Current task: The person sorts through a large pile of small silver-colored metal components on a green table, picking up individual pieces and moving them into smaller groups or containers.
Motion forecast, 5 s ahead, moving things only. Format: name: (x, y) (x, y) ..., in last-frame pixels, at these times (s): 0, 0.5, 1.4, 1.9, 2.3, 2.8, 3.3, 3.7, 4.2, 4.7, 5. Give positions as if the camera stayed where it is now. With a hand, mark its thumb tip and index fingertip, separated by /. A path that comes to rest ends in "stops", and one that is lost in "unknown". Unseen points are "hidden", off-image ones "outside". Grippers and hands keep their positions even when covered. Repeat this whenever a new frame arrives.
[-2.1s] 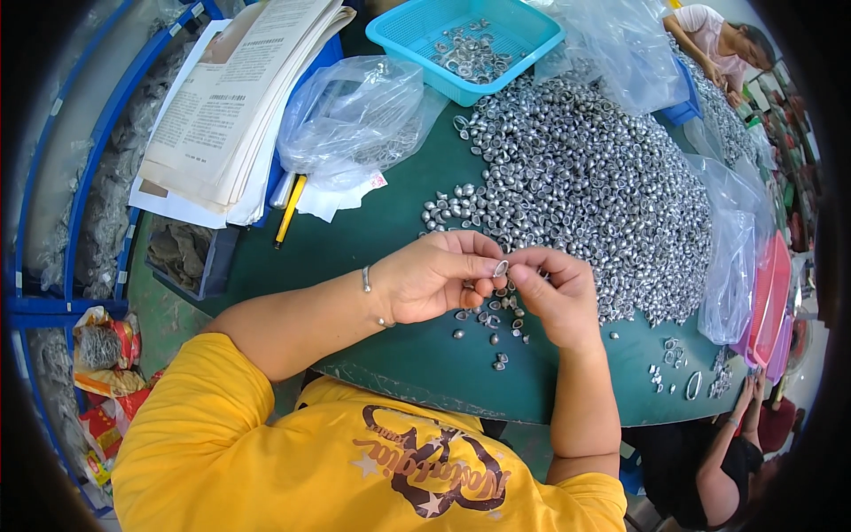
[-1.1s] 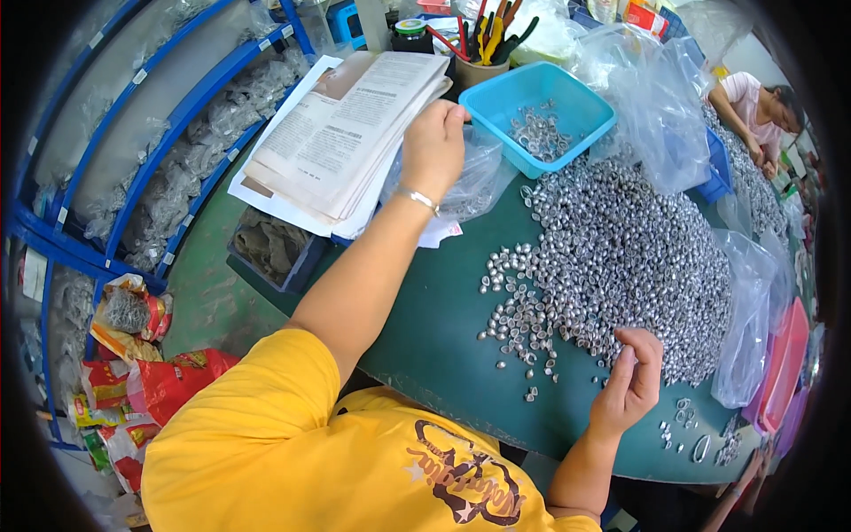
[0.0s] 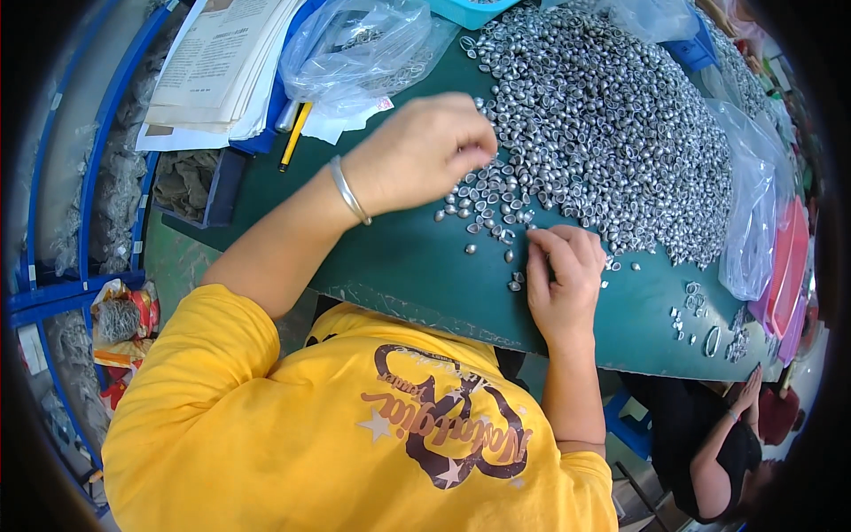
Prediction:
silver metal shell piece: hidden hidden hidden (560, 296) (532, 302) (496, 308) (499, 325) hidden hidden hidden hidden
silver metal shell piece: hidden hidden hidden hidden hidden (552, 260) (567, 303) (509, 333) (474, 333) stops
left hand: (482, 154)/(481, 149) (486, 234)/(493, 224) (496, 232)/(505, 222) (497, 337)/(496, 336) (501, 300)/(521, 314) (500, 303)/(522, 306) (506, 314)/(510, 323) (506, 303)/(508, 328) (507, 319)/(494, 345) stops
right hand: (538, 249)/(540, 237) (544, 250)/(551, 244) (639, 278)/(645, 276) (563, 303)/(591, 292) (524, 316)/(526, 313) (559, 265)/(561, 259) (565, 310)/(581, 302) (518, 340)/(537, 331) (534, 305)/(541, 291) (539, 288)/(550, 283) (537, 284)/(544, 281)

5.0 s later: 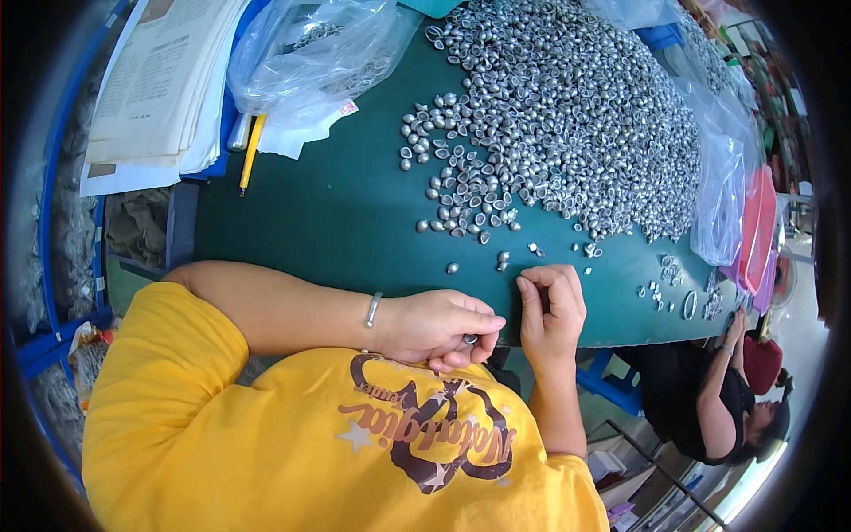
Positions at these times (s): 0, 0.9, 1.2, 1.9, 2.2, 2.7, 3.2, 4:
silver metal shell piece: (503, 255) (505, 278) (506, 287) (452, 339) (451, 337) (450, 338) (453, 338) (447, 334)
silver metal shell piece: hidden hidden hidden hidden (525, 243) (522, 296) hidden hidden
left hand: (499, 319)/(489, 346) (492, 300)/(506, 345) (491, 292)/(507, 344) (492, 291)/(505, 343) (491, 293)/(503, 343) stops
right hand: (523, 279)/(530, 277) (505, 260)/(512, 249) (504, 291)/(509, 276) (511, 235)/(512, 226) (537, 244)/(533, 236) (533, 282)/(526, 281) (529, 242)/(531, 231) (542, 215)/(544, 208)

